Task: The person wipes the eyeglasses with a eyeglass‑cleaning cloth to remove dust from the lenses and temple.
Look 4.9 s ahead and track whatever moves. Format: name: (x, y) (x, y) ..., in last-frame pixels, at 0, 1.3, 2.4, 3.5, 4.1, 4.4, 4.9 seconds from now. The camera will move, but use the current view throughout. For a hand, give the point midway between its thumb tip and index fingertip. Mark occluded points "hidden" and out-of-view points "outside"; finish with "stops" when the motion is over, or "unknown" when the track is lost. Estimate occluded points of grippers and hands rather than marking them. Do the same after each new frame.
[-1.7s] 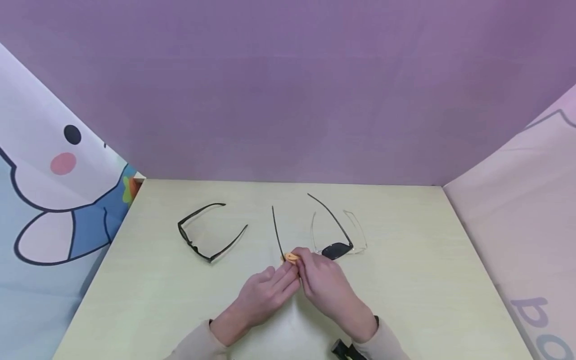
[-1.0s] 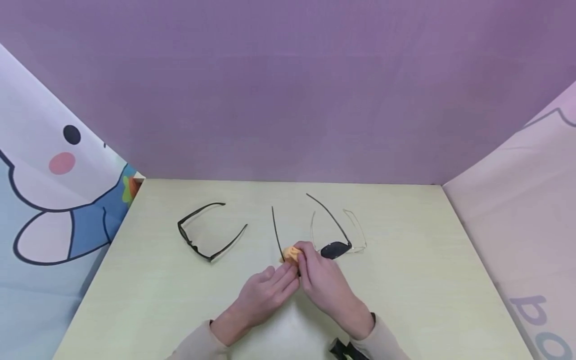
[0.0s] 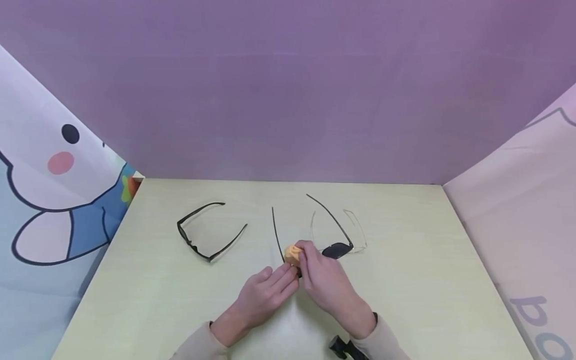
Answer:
black sunglasses: (318, 258) (318, 261) (317, 259) (307, 256) stops
orange cleaning cloth: (292, 254) (291, 259) (294, 260) (314, 247) (311, 246) (316, 245) (316, 244)
left hand: (291, 280) (292, 282) (291, 281) (280, 275) stops
right hand: (297, 253) (293, 260) (297, 257) (311, 253) (302, 257) (306, 254) (307, 253)

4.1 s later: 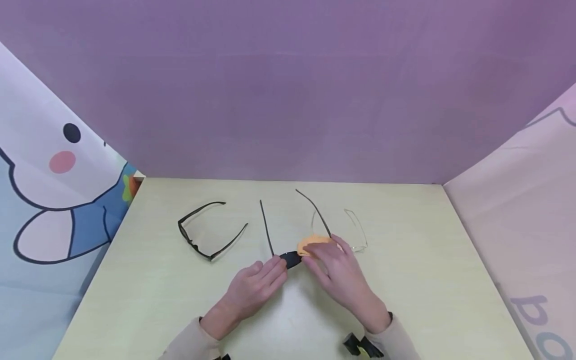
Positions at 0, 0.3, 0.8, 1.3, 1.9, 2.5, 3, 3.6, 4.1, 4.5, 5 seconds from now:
black sunglasses: (304, 255) (306, 256) (307, 256) (308, 258) (307, 259) (307, 260) (304, 260) (303, 258) (300, 249) (299, 231) (291, 218)
left hand: (279, 273) (280, 272) (281, 274) (282, 275) (282, 275) (281, 275) (281, 275) (277, 271) (279, 266) (278, 259) (281, 252)

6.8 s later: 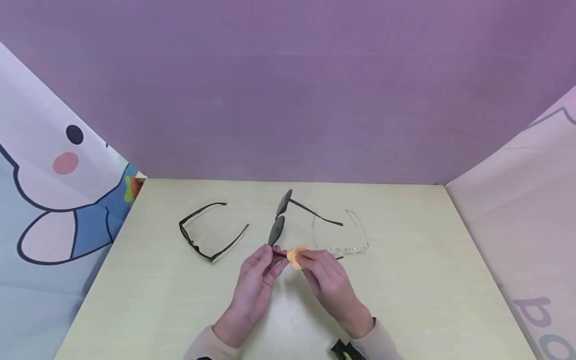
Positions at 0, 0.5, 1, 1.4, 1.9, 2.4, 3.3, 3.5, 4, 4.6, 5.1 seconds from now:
black sunglasses: (282, 216) (282, 218) (275, 217) (283, 221) (275, 219) (275, 215) (276, 218) (271, 216) (266, 216) (261, 216) (283, 231)
orange cleaning cloth: (299, 257) (301, 258) (306, 254) (301, 257) (307, 255) (303, 258) (297, 262) (299, 261) (307, 257) (326, 245) (332, 234)
left hand: (272, 248) (271, 248) (269, 246) (274, 249) (269, 247) (267, 247) (267, 254) (264, 252) (259, 251) (257, 252) (275, 269)
right hand: (299, 263) (301, 263) (305, 262) (299, 267) (304, 266) (302, 264) (296, 268) (299, 267) (307, 264) (326, 250) (329, 238)

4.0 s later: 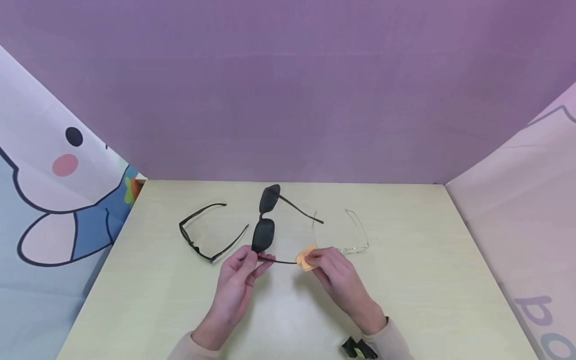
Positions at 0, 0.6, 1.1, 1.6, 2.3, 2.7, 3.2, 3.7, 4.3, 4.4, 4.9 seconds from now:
black sunglasses: (265, 217) (260, 217) (282, 232) (306, 257) (311, 267) (318, 272) stops
orange cleaning cloth: (307, 257) (326, 245) (331, 234) (338, 236) (336, 236) (331, 234) hidden hidden (332, 233) stops
left hand: (259, 252) (257, 252) (274, 269) (289, 299) (296, 309) (299, 312) (297, 311) (301, 311) stops
right hand: (307, 265) (326, 250) (329, 238) (324, 231) (325, 235) (326, 240) stops

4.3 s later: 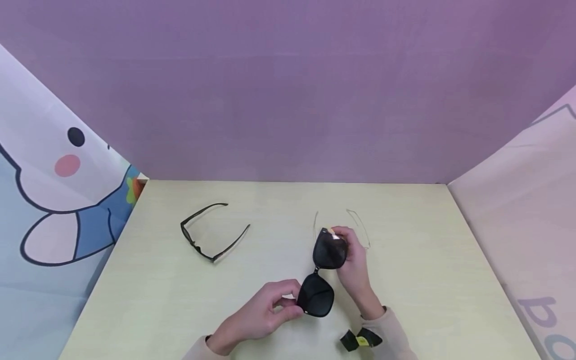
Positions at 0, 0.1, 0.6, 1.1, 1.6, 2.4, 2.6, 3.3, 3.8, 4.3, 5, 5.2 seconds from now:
black sunglasses: (320, 271) (319, 271) (318, 271) (319, 273) (313, 267) (316, 269) (314, 267) (316, 272) (314, 268) (314, 268) (301, 248) (299, 241)
orange cleaning cloth: (333, 233) (333, 233) (333, 235) (332, 234) (329, 245) (324, 261) (323, 264) (315, 243) (321, 255) (326, 267) (340, 266) (341, 266)
left hand: (302, 312) (301, 313) (301, 315) (299, 314) (298, 310) (298, 311) (297, 309) (296, 311) (296, 311) (295, 309) (283, 283) (280, 272)
right hand: (326, 241) (326, 243) (324, 242) (326, 243) (320, 246) (319, 245) (319, 245) (322, 248) (321, 248) (322, 251) (334, 260) (335, 261)

